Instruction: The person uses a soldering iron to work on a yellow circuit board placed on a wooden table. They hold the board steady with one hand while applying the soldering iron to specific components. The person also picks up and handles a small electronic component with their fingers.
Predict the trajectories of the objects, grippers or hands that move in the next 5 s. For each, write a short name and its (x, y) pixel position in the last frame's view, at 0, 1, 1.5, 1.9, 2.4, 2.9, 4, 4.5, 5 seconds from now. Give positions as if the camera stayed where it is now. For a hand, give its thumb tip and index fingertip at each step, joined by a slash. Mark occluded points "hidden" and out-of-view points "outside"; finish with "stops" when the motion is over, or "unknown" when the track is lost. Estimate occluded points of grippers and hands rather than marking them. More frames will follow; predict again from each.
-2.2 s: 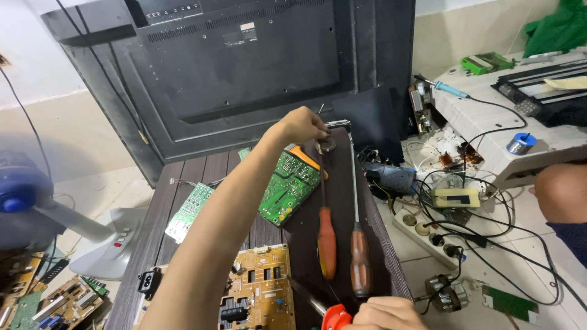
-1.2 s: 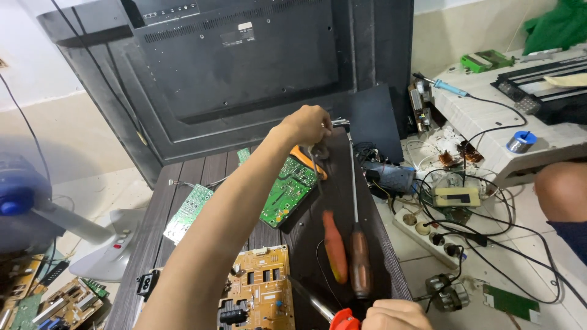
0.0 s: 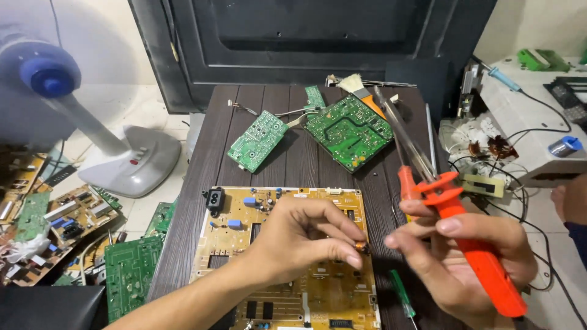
orange-handled soldering iron: (442, 197) (433, 207) (437, 215) (427, 206) (421, 204) (418, 211) (420, 220) (416, 193) (418, 191)
small copper coil component: (360, 246) (368, 239) (369, 240) (371, 237) (370, 242) stops
left hand: (359, 257)/(359, 240) (366, 243)/(371, 222) (367, 247)/(369, 226) (368, 247)/(369, 230) (371, 248)/(368, 232) (365, 245)/(364, 233) (361, 247)/(366, 237) (364, 248)/(368, 239) (366, 245)/(370, 241)
right hand: (400, 240)/(449, 226) (406, 259)/(404, 218) (400, 258)/(413, 217) (387, 252)/(419, 221) (384, 253)/(424, 228) (378, 253)/(415, 236) (379, 260)/(405, 245) (378, 249)/(428, 214) (379, 254)/(431, 215)

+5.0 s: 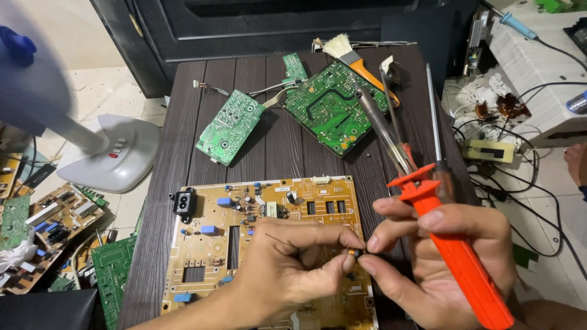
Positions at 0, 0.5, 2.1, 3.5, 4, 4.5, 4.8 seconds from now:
orange-handled soldering iron: (418, 188) (416, 178) (466, 280) hidden (472, 274) (471, 283) (470, 282)
small copper coil component: (355, 252) (358, 252) (344, 217) (344, 225) stops
left hand: (355, 259)/(360, 251) (355, 262)/(364, 240) (340, 221)/(346, 212) (341, 231)/(348, 217) (342, 232)/(349, 218) stops
right hand: (372, 266)/(435, 222) (372, 258)/(432, 209) (499, 285)/(470, 265) unknown

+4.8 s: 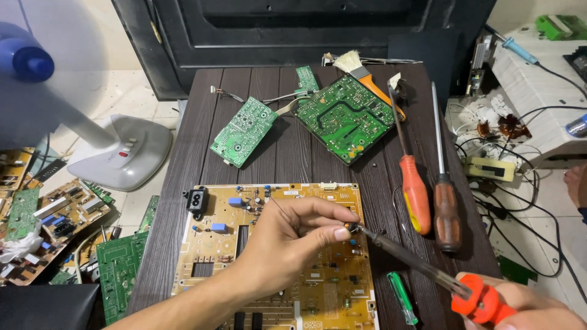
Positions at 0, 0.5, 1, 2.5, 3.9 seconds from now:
orange-handled soldering iron: (468, 294) (468, 295) (520, 266) (519, 268) (536, 310)
small copper coil component: (352, 227) (351, 227) (359, 231) (391, 254) (365, 253)
left hand: (351, 234)/(356, 222) (350, 234)/(354, 221) (356, 238)/(360, 231) (381, 254)/(389, 244) (360, 238)/(341, 232)
right hand: (490, 313)/(462, 295) (484, 317)/(464, 303) (553, 293)/(513, 292) (542, 315)/(531, 302) (562, 311)/outside

